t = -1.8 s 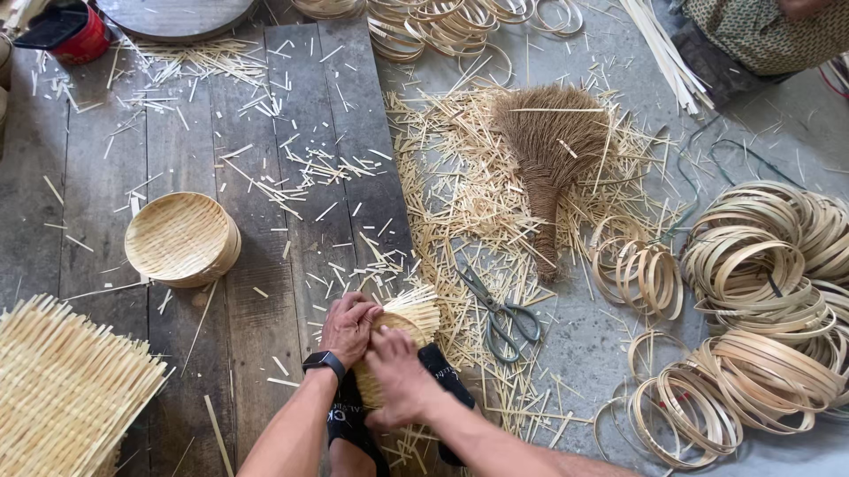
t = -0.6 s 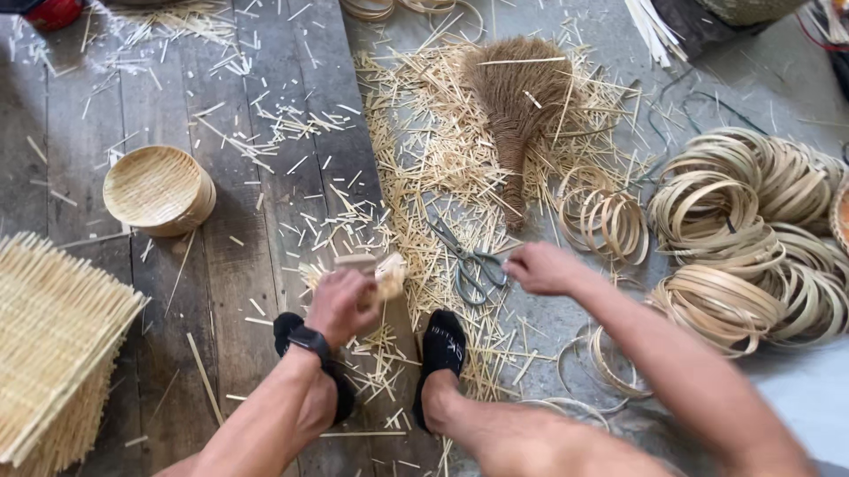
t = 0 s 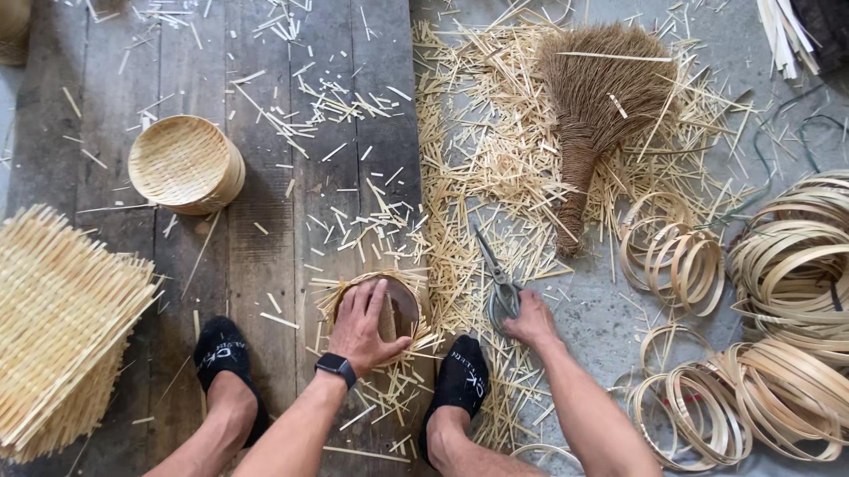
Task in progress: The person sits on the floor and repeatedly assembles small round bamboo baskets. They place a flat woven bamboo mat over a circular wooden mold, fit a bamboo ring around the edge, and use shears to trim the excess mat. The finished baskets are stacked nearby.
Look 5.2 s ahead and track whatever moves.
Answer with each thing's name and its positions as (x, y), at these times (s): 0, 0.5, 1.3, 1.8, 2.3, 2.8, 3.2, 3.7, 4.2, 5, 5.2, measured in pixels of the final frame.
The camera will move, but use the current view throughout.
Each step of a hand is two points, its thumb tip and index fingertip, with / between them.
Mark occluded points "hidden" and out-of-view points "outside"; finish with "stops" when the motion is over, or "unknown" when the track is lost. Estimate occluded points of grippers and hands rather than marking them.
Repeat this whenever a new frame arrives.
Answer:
metal shears: (500, 281) (483, 327) (464, 294) (461, 286) (469, 289) (467, 285) (465, 283) (465, 285) (465, 285) (455, 287) (465, 291)
round wooden mold with block handle: (389, 309) (386, 276) (403, 288) (404, 291) (398, 291) (399, 290) (401, 290) (403, 297) (400, 295) stops
round woven bamboo basket: (375, 311) (383, 278) (398, 282) (393, 284) (390, 286) (390, 286) (392, 286) (394, 292) stops
left hand: (408, 339)/(381, 277) (411, 290)/(351, 250) (436, 303)/(382, 272) (422, 318)/(392, 264) (413, 330)/(391, 257) (401, 321)/(389, 264) (399, 323)/(399, 268) (395, 325)/(413, 280) (411, 330)/(391, 263) (422, 323)/(404, 270) (411, 331)/(408, 275)
right hand: (510, 318)/(518, 298) (475, 344)/(498, 330) (472, 311)/(493, 301) (486, 294)/(493, 290) (491, 290)/(496, 290) (487, 292)/(501, 287) (495, 287)/(496, 285) (494, 285)/(498, 288) (488, 289)/(494, 289) (471, 299)/(485, 285) (489, 296)/(494, 294)

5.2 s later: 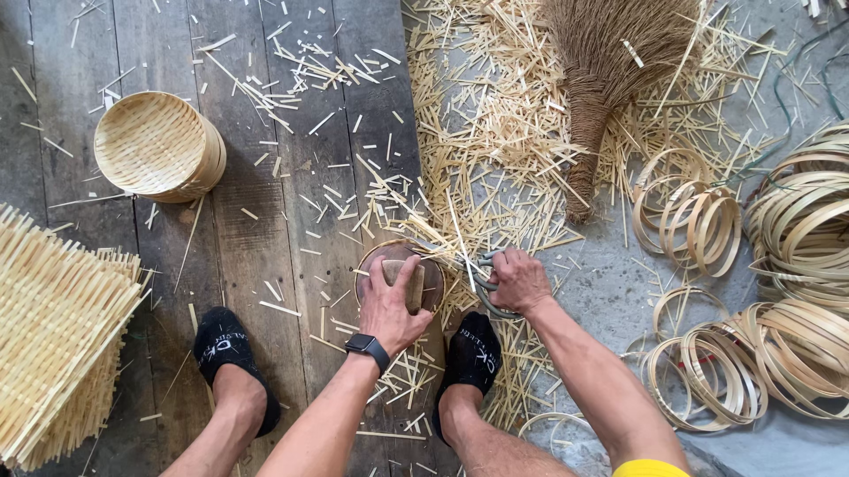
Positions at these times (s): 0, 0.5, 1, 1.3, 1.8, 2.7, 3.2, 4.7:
metal shears: (474, 268) (464, 266) (464, 268) (475, 251) (520, 253) stops
round wooden mold with block handle: (402, 281) (401, 284) (403, 288) (403, 290) (406, 305) (406, 304) (399, 295) (416, 293)
round woven bamboo basket: (399, 281) (398, 284) (399, 288) (401, 290) (406, 300) (405, 303) (399, 299) (382, 288)
left hand: (421, 313)/(414, 256) (415, 320)/(422, 262) (400, 329)/(431, 287) (398, 330)/(431, 288) (387, 254)/(383, 257) (371, 294)/(364, 286) (354, 300)/(352, 291) (363, 275)/(376, 264)
right hand: (498, 271)/(503, 269) (478, 285)/(496, 259) (478, 285)/(493, 265) (490, 273)/(510, 273) (448, 284)/(453, 272) (443, 297)/(443, 296) (437, 296)/(436, 292) (421, 311)/(433, 283)

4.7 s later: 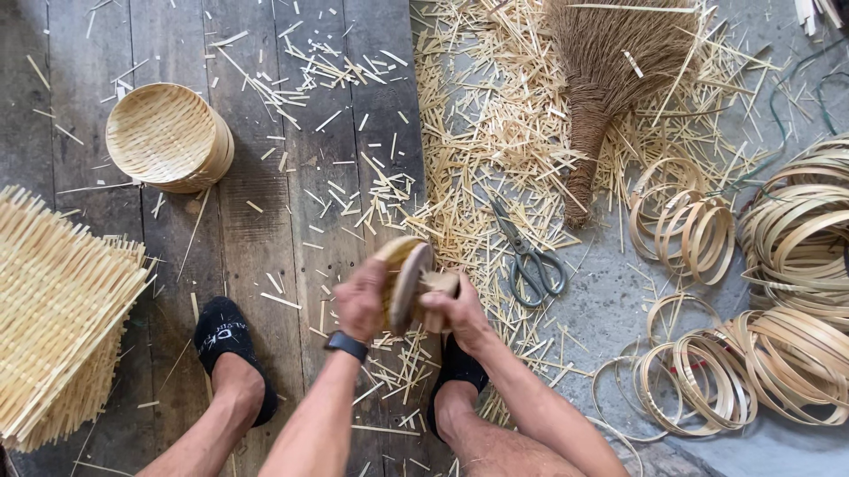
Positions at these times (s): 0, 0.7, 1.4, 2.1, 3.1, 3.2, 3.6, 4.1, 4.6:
round wooden mold with block handle: (422, 286) (446, 329) (449, 328) (425, 312) (385, 281) (385, 281) hidden hidden hidden
round woven bamboo basket: (390, 278) (367, 268) (158, 120) (178, 119) stops
square woven bamboo mat: hidden hidden (0, 313) (0, 313) outside outside (342, 262) (382, 275) (375, 266)
left hand: (371, 266)/(384, 255) (350, 317)/(348, 287) (175, 173)/(186, 159) (339, 242)/(324, 236) (48, 342)/(23, 308) outside (342, 327)/(374, 302) (338, 283)/(330, 273) (338, 274)/(324, 263)
right hand: (427, 301)/(439, 276) (459, 341)/(452, 306) (462, 338)/(457, 305) (456, 302)/(420, 296) (437, 309)/(428, 312) (438, 308)/(427, 309) (456, 277)/(427, 279) (422, 281)/(422, 267) (542, 238)/(550, 233)

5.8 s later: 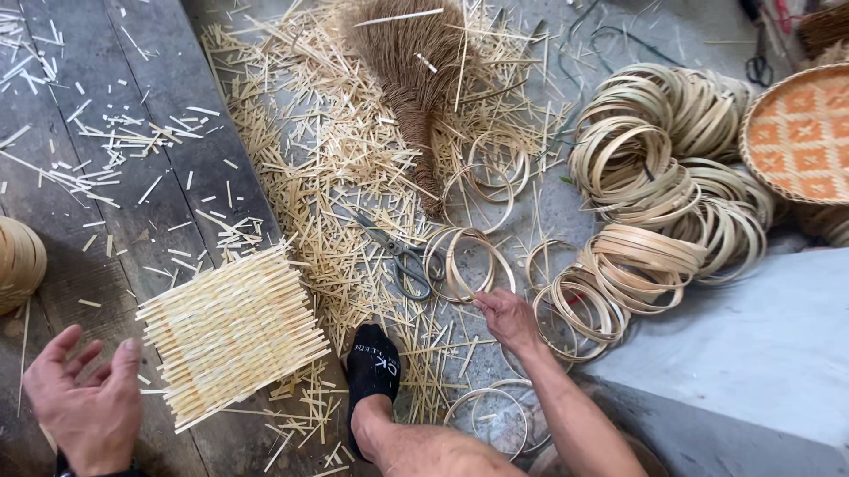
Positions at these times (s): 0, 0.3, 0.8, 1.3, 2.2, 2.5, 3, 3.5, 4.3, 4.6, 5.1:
bamboo ring: (480, 272) (431, 304) (258, 417) outside (223, 404) (229, 399) (241, 384) (250, 338) (260, 335) (264, 338) (259, 349)
small bunch of bamboo rings: (460, 262) (457, 297) stops
left hand: (134, 343)/(77, 335) (249, 331)/(249, 313) (244, 372)/(260, 356) (141, 376)/(222, 415) (124, 371)/(140, 386) (144, 355)/(138, 390) (157, 354)/(158, 384) (186, 351)/(182, 349) (212, 354)/(205, 350) (218, 355)/(206, 350) (216, 364)/(205, 360)
right hand: (476, 304)/(478, 298) (459, 321)/(453, 318) (262, 386)/(244, 352) (203, 457)/(185, 449) (264, 317)/(252, 345) (265, 322)/(307, 353) (282, 294)/(302, 332) (296, 311)/(296, 303) (301, 309)/(303, 300) (306, 308)/(309, 299) (287, 324)/(290, 306)

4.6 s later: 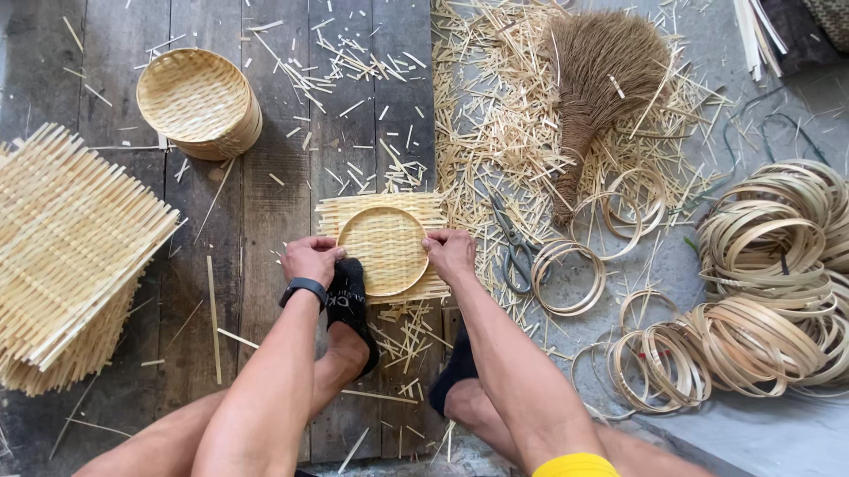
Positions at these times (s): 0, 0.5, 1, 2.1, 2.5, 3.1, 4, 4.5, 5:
metal shears: (512, 242) (512, 242) (512, 242) (512, 242) (529, 244) (509, 269) (459, 260) stops
round wooden mold with block handle: hidden hidden hidden hidden (390, 259) (394, 247) (409, 248) stops
square woven bamboo mat: (382, 248) (382, 248) (391, 229) (398, 220) (410, 265) (398, 235) (414, 232) stops
bamboo ring: (382, 252) (380, 258) (393, 250) (394, 226) hidden hidden hidden hidden hidden
left hand: (341, 250)/(333, 242) (339, 256)/(330, 249) (378, 214)/(378, 211) (387, 231)/(380, 213) (396, 310)/(389, 292) (410, 271)/(378, 212) (432, 280)/(406, 221) (418, 291)/(421, 228) (418, 282)/(418, 230)
right hand: (427, 240)/(430, 235) (415, 245)/(420, 232) (368, 275)/(361, 234) (515, 205)/(528, 215) (511, 275)/(521, 256) (505, 289)/(504, 287) (462, 283)/(488, 270) (483, 270)/(490, 260) (486, 256)/(490, 259)

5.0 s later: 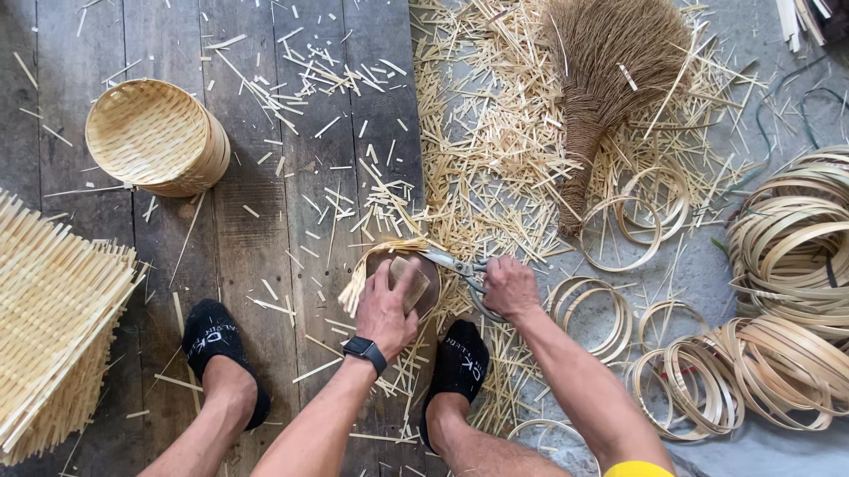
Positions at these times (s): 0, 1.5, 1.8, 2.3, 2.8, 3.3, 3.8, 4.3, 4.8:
left hand: (414, 310)/(411, 257) (419, 318)/(415, 272) (420, 315)/(409, 267) (417, 320)/(395, 262) (425, 311)/(391, 262) (419, 316)/(398, 262) (413, 320)/(411, 265) (411, 326)/(403, 261) (407, 327)/(403, 262)
right hand: (491, 270)/(496, 273) (490, 280)/(495, 284) (481, 298)/(502, 275) (480, 275)/(495, 271) (488, 277)/(495, 276) (479, 281)/(487, 275) (477, 288)/(491, 272) (473, 292)/(486, 269) (467, 296)/(486, 277)

